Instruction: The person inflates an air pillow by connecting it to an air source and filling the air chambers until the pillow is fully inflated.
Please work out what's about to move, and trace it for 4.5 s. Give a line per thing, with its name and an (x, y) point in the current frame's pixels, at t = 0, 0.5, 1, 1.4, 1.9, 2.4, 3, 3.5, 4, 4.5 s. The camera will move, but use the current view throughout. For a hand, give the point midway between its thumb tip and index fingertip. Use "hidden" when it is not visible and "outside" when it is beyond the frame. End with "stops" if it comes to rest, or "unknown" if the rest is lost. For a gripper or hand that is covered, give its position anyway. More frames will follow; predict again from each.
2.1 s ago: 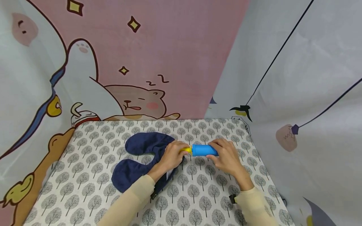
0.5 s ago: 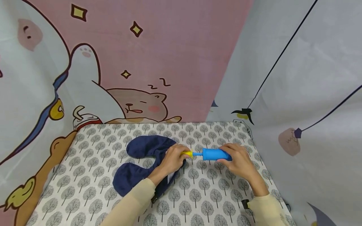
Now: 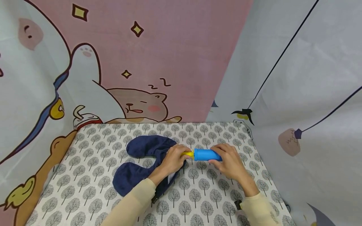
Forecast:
blue hand pump with yellow nozzle: (204, 154) (216, 156) (229, 154) (223, 154) (209, 153) (204, 154) (219, 155) (230, 154) (219, 154) (207, 154)
right hand: (214, 155) (230, 157) (245, 156) (237, 155) (220, 154) (214, 155) (233, 156) (246, 154) (232, 154) (218, 154)

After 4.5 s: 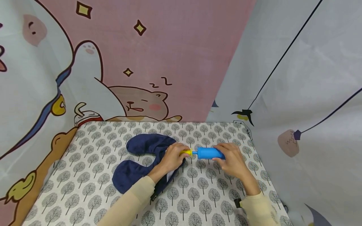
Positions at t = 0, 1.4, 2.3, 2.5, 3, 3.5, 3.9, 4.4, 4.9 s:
blue hand pump with yellow nozzle: (206, 153) (229, 154) (208, 153) (204, 152) (212, 154) (227, 154) (226, 154) (212, 154) (204, 154)
right hand: (217, 153) (245, 155) (220, 153) (215, 153) (225, 155) (242, 155) (242, 155) (224, 154) (214, 154)

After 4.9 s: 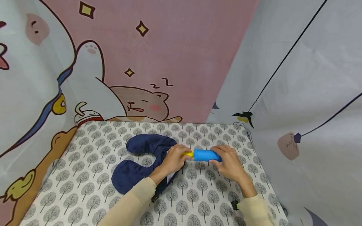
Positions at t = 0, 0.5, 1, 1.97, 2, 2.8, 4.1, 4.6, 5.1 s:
blue hand pump with yellow nozzle: (204, 155) (212, 157) (225, 156) (213, 155) (213, 155) (208, 155) (219, 156) (207, 154) (207, 156)
right hand: (214, 156) (225, 158) (240, 158) (226, 156) (225, 156) (220, 155) (233, 156) (218, 155) (218, 156)

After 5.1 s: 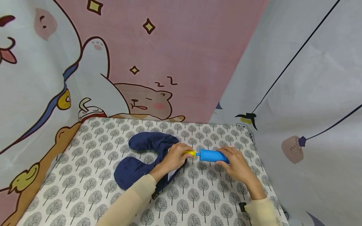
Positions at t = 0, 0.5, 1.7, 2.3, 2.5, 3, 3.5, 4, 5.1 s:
blue hand pump with yellow nozzle: (209, 156) (224, 157) (213, 155) (208, 154) (214, 155) (227, 157) (228, 157) (215, 156) (216, 156)
right hand: (221, 157) (239, 158) (226, 156) (220, 155) (227, 156) (243, 158) (245, 158) (229, 157) (231, 158)

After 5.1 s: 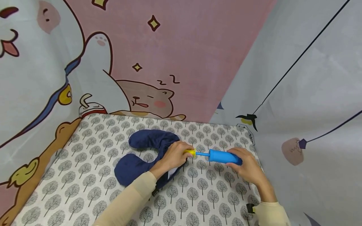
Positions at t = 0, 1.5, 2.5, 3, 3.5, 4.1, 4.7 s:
blue hand pump with yellow nozzle: (217, 156) (211, 156) (222, 157) (231, 158) (220, 157) (206, 154) (217, 157)
right hand: (231, 158) (225, 158) (238, 159) (249, 161) (235, 158) (218, 157) (232, 159)

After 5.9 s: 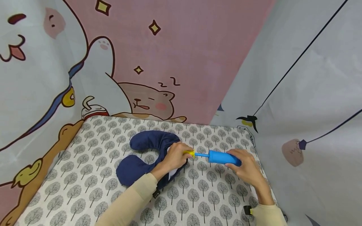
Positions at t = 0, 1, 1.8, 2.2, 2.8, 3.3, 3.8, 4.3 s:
blue hand pump with yellow nozzle: (216, 157) (218, 156) (225, 157) (215, 157) (211, 157) (227, 159) (226, 158) (213, 156)
right hand: (231, 159) (234, 159) (242, 159) (229, 159) (224, 159) (243, 161) (243, 160) (227, 157)

